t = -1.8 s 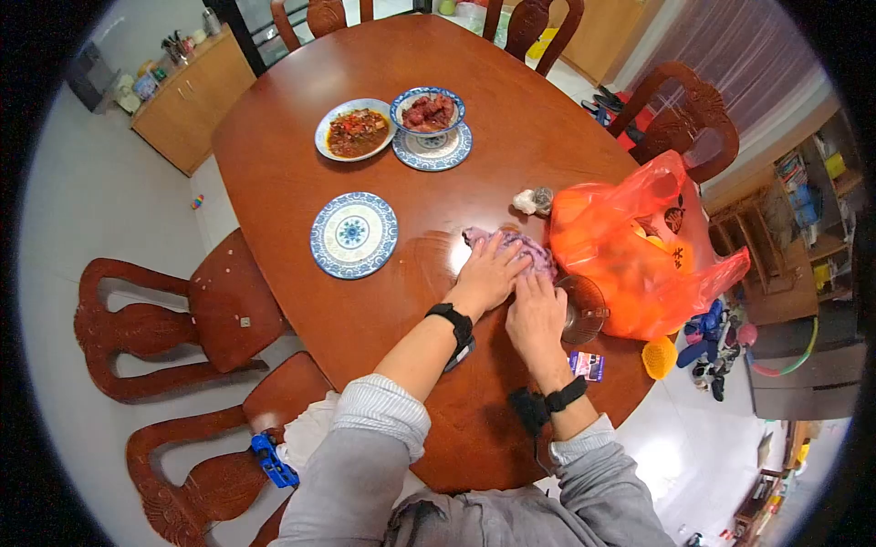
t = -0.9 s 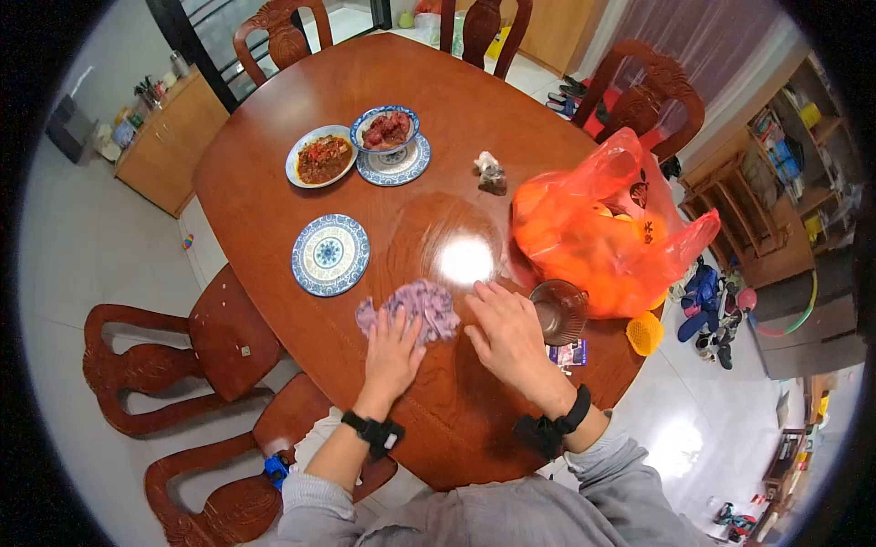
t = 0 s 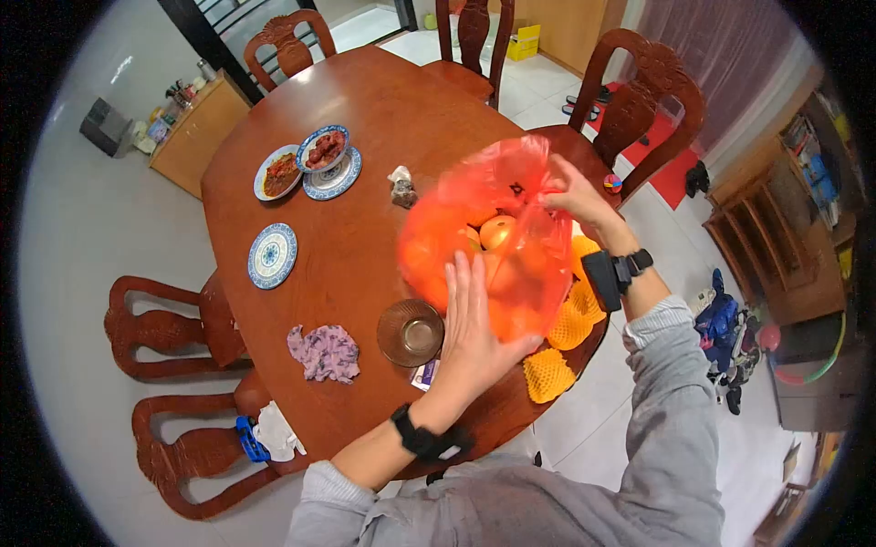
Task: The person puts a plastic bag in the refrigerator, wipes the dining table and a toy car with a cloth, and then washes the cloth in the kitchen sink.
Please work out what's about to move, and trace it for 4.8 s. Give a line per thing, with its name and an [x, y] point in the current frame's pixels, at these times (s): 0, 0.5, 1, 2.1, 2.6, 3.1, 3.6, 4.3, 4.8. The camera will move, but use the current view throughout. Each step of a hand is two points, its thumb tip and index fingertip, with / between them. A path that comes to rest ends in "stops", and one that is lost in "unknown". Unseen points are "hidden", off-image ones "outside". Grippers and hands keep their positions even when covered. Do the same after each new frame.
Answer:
red plastic bag of fruit: [490, 246] [480, 271] [484, 242] [474, 477] [543, 541] [617, 492] [709, 407] [729, 365] [775, 366]
yellow foam fruit nets: [572, 321] [572, 321] [575, 311] [530, 289] stops
left hand: [535, 339]/[487, 257] [491, 204]/[479, 187] [453, 155]/[447, 144] outside/[528, 522] outside [671, 533]/[682, 526] [690, 439]/[688, 403] [751, 392]/[746, 370] [788, 375]/[789, 360]
right hand: [542, 198]/[544, 163] [491, 208]/[476, 200] [577, 333]/[596, 275] [566, 360]/[581, 308] outside outside/[633, 511] [731, 420]/[721, 400] [758, 372]/[759, 362] [801, 374]/[805, 367]

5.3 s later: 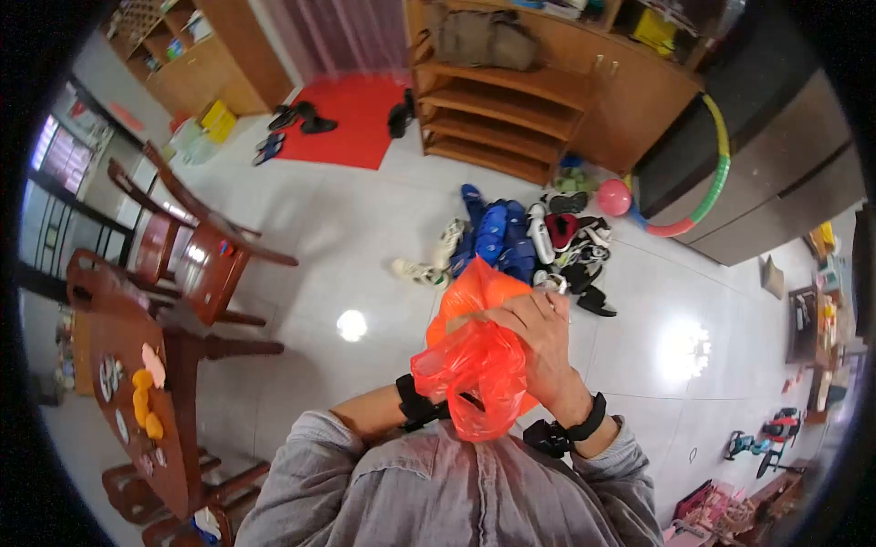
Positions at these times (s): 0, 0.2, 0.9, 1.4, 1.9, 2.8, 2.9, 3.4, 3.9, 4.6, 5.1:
red plastic bag of fruit: [479, 345] [581, 289] [727, 293] [750, 274] [769, 240] [780, 283] [781, 279] [790, 248] [794, 207] [769, 189] [779, 187]
steel refrigerator door: [808, 205] [808, 205] [808, 205] [808, 205] [808, 205] [828, 222] [834, 237] [834, 252] [829, 249] stops
left hand: [494, 367]/[505, 348] [571, 326]/[581, 309] [702, 283]/[694, 269] [728, 263]/[720, 254] [750, 238]/[742, 232] [764, 280]/[755, 275] [765, 278]/[757, 273] [777, 252]/[770, 246] [781, 209]/[777, 201] [760, 186]/[758, 187] [766, 185]/[763, 184]
right hand: [497, 340]/[491, 309] [577, 308]/[582, 268] [744, 325]/[746, 315] [772, 276]/[773, 268] [784, 208]/[785, 200] [800, 257]/[800, 255] [807, 279]/[808, 275] [812, 318]/[814, 315] [808, 331]/[807, 335] [798, 346]/[793, 355] [773, 248]/[771, 245]

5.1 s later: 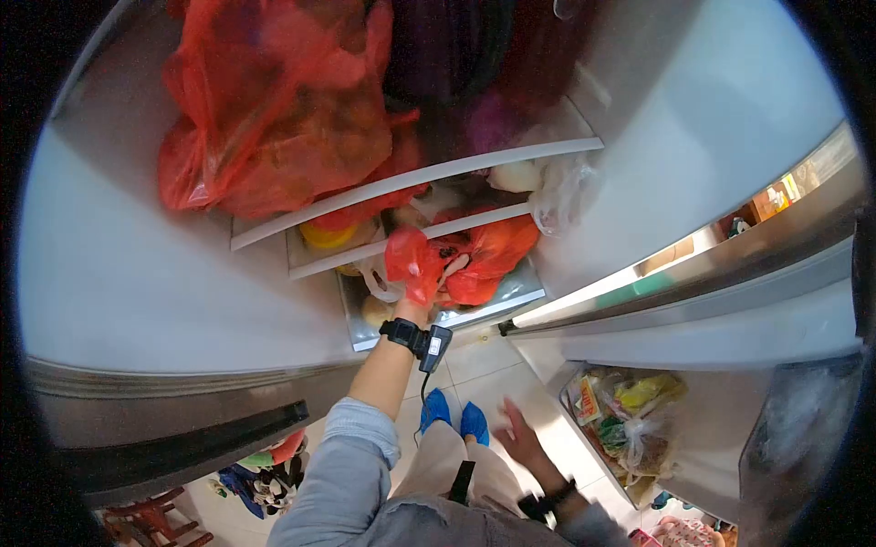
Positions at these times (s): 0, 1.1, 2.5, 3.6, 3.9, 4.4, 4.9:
red plastic bag of fruit: [468, 257] [449, 239] [468, 263] [468, 263] [468, 263] hidden hidden
steel refrigerator door: [719, 438] [719, 438] [719, 438] [715, 436] outside hidden outside
left hand: [440, 258]/[445, 244] [462, 297]/[459, 259] [447, 134]/[436, 104] [385, 458]/[382, 443] [354, 523]/[352, 510] outside outside
right hand: [495, 432]/[512, 399] [471, 261]/[500, 247] [636, 484]/[633, 479] [680, 512]/[675, 511] outside outside [312, 429]/[307, 408]

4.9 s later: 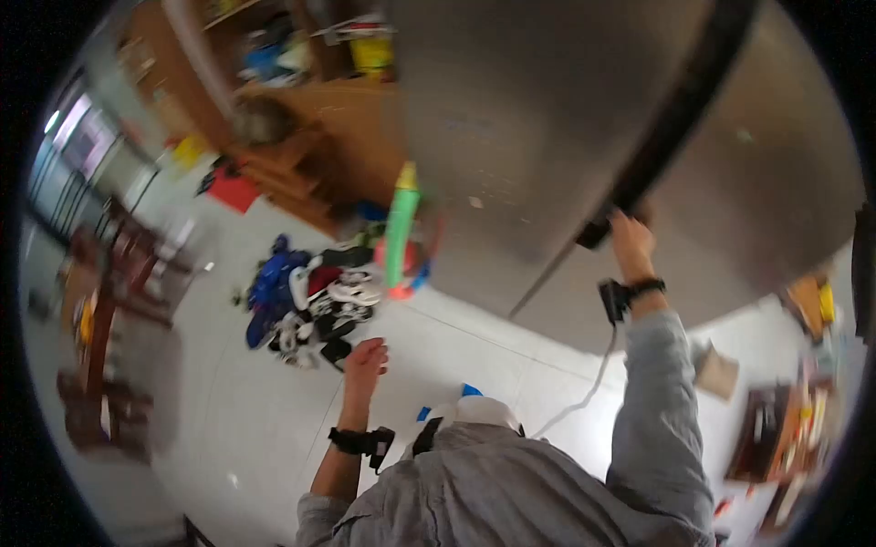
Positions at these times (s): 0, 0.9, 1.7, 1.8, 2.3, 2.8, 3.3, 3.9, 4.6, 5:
yellow foam fruit nets: [88, 317] [88, 317] [88, 317] [88, 317] [88, 317] [88, 317] [87, 314] [88, 320] [97, 303] [102, 298]
steel refrigerator door: [732, 191] [467, 327] hidden hidden hidden hidden hidden hidden hidden hidden
pale cloud-shaped board with black strap: hidden [94, 300] [94, 300] [94, 300] [94, 300] [94, 300] [97, 299] [97, 290] [131, 249] [136, 251]
left hand: [384, 348]/[385, 340] [235, 348]/[239, 343] [128, 370]/[132, 370] [125, 373]/[129, 373] [97, 357]/[99, 358] [86, 331]/[83, 332] [83, 314]/[82, 314] [85, 317]/[82, 317] [94, 300]/[92, 295] [98, 295]/[98, 288]
right hand: [618, 222]/[620, 214] [332, 352]/[334, 340] [153, 320]/[154, 314] [143, 322]/[143, 316] [104, 335]/[104, 331] [94, 311]/[92, 302] [97, 309]/[95, 305] [91, 281]/[91, 281] [120, 248]/[123, 247] [113, 270]/[115, 267]

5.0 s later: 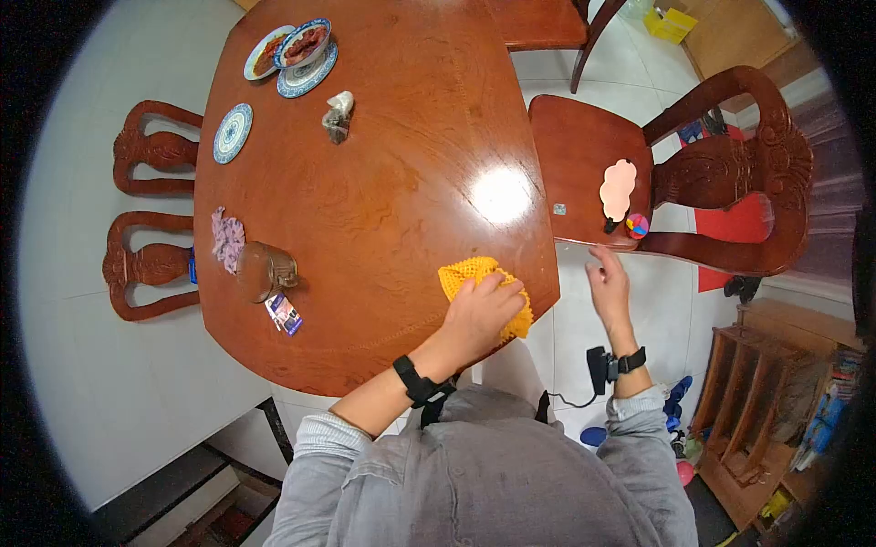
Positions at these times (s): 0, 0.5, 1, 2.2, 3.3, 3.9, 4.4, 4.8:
purple cloth: [229, 239] [229, 239] [229, 239] [214, 243] [283, 371] stops
yellow foam fruit nets: [486, 294] [422, 301] [408, 306] [242, 348] [293, 352] [274, 343] [240, 350] [238, 350]
purple and white paper tags: [283, 313] [283, 313] [283, 313] [283, 313] [283, 313] [281, 320] [248, 349] [242, 352]
left hand: [500, 319]/[520, 300] [412, 301]/[404, 281] [384, 305]/[379, 283] [223, 347]/[217, 332] [276, 360]/[276, 336] [256, 347]/[255, 329] [238, 364]/[229, 359] [238, 367]/[229, 359]
right hand: [593, 264]/[596, 249] [516, 306]/[519, 297] [509, 300]/[513, 297] [220, 285]/[210, 266] [286, 344]/[288, 330] [293, 321]/[295, 317] [262, 345]/[260, 335] [245, 354]/[246, 344]

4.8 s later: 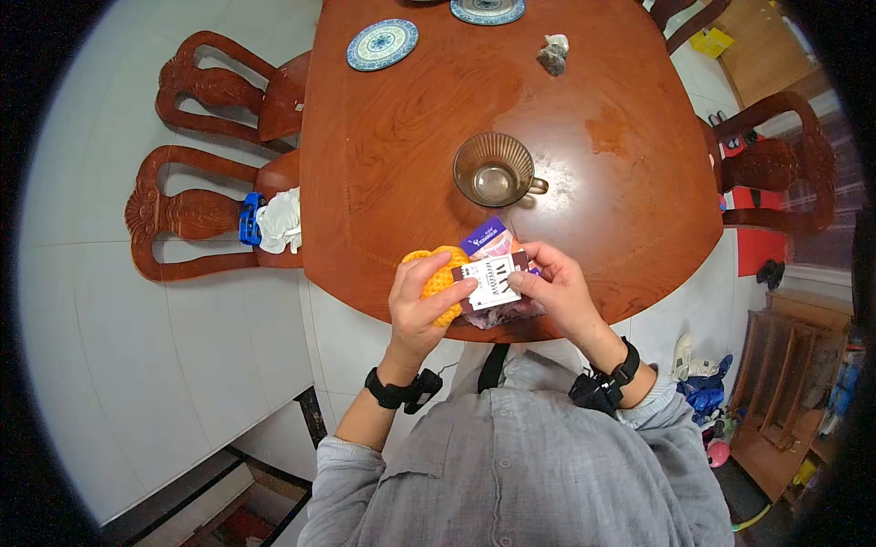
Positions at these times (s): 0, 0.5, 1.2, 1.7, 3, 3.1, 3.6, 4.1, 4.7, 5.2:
purple cloth: [504, 313] [504, 313] [504, 313] [504, 293] [498, 283] [514, 279] [556, 214] [542, 233] [516, 247] [516, 247]
yellow foam fruit nets: [438, 282] [453, 334] [435, 344] [358, 334] [368, 315] [407, 325] [536, 281] [502, 318] [334, 312] [319, 299]
purple and white paper tags: [491, 268] [477, 258] [450, 261] [352, 279] [354, 254] [354, 254] [354, 254] [354, 254] [348, 253] [323, 245]
left hand: [467, 297]/[471, 280] [447, 326]/[452, 285] [425, 333]/[433, 287] [349, 319]/[352, 294] [362, 304]/[353, 279] [399, 317]/[393, 278] [558, 262]/[560, 226] [505, 309]/[512, 273] [325, 299]/[326, 267] [306, 284]/[319, 255]
right hand: [517, 266]/[509, 254] [495, 263]/[488, 255] [464, 275]/[459, 252] [529, 327]/[511, 295] [554, 308]/[548, 297] [563, 303]/[555, 291] [585, 257]/[573, 238] [546, 272]/[544, 252] [363, 258]/[370, 233] [324, 247]/[326, 238]

